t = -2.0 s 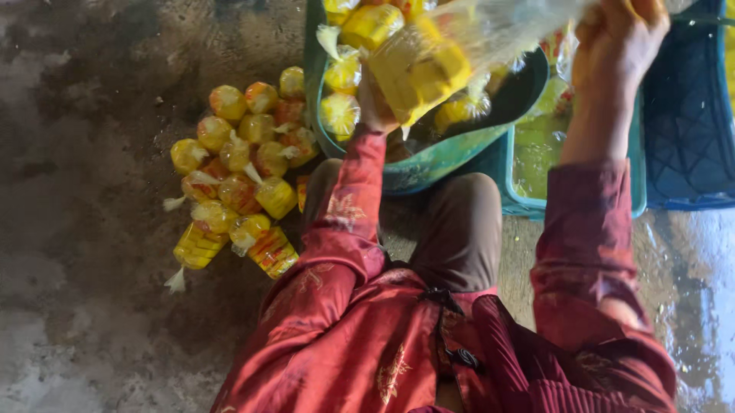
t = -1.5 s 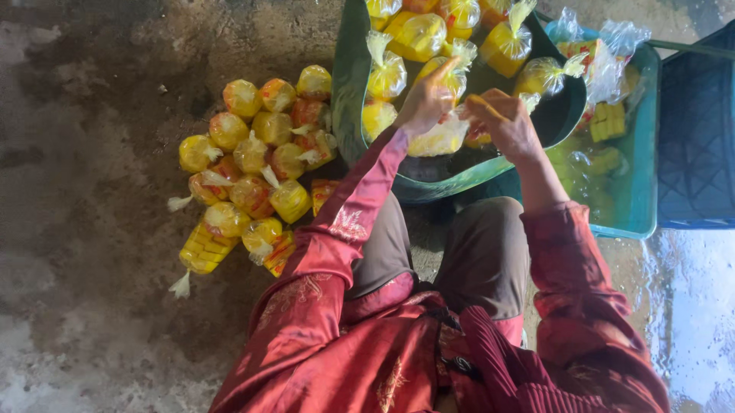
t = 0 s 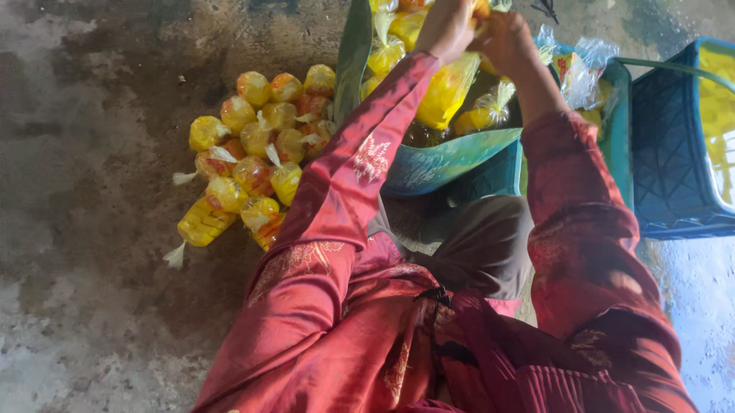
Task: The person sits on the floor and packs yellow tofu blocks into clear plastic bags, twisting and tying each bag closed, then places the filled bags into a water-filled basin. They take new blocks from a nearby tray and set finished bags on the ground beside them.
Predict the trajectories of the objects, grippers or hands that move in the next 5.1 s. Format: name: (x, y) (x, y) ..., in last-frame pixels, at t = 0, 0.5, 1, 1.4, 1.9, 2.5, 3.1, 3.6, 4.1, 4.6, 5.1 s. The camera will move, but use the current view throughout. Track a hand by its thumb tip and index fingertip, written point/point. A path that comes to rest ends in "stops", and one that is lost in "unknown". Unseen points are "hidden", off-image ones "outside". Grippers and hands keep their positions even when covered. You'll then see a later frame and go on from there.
clear plastic bag of yellow tofu: (447, 88) (464, 85) (454, 90) (455, 97) (454, 106) (556, 143) (470, 118) (437, 109) (431, 130) (429, 127) (430, 123)

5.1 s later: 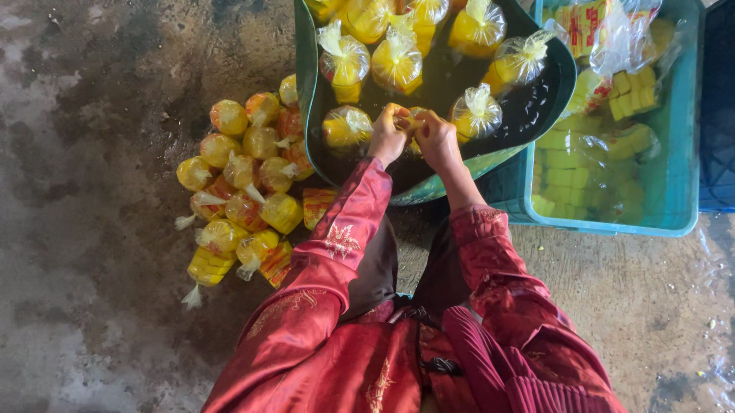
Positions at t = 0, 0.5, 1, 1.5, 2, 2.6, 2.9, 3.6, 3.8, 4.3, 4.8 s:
clear plastic bag of yellow tofu: (413, 130) (413, 135) (408, 125) (408, 122) (407, 116) (405, 116) (413, 120) (421, 121) (423, 124) (433, 127) (430, 139)
left hand: (418, 123)/(411, 109) (417, 119)/(412, 99) (417, 115)/(410, 90) (418, 117)/(416, 92) (406, 109)/(393, 91) (399, 107)/(385, 93) (406, 108)/(395, 93) (415, 116)/(420, 111) (422, 127)/(427, 119) (423, 123)/(422, 121) (427, 133)/(432, 118)
right hand: (418, 127)/(416, 115) (417, 122)/(417, 119) (417, 118)/(415, 118) (424, 115)/(420, 110) (421, 113)/(423, 107) (408, 117)/(412, 121) (415, 109)/(414, 117) (419, 116)/(415, 126) (426, 116)/(421, 124) (430, 119)/(432, 131) (474, 127)/(467, 142)

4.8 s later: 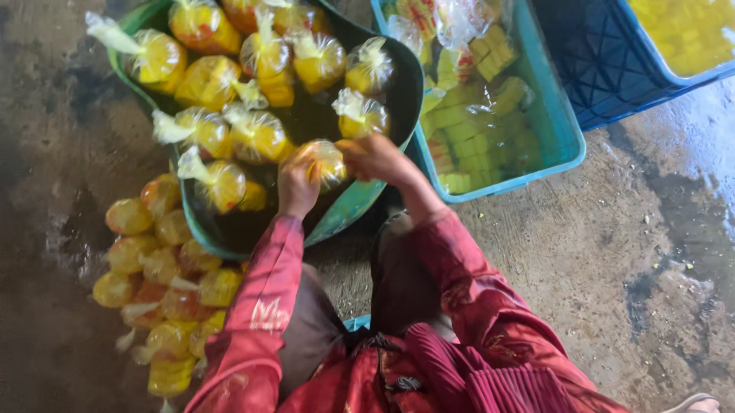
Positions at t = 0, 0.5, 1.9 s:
clear plastic bag of yellow tofu: (323, 165) (294, 185) (294, 185)
clear plastic bag of yellow tofu: (512, 96) (512, 96) (524, 118)
left hand: (317, 161)/(315, 145) (275, 172)/(274, 164) (528, 167)/(549, 170)
right hand: (356, 140)/(357, 155) (471, 105)/(486, 109) (625, 82)/(616, 84)

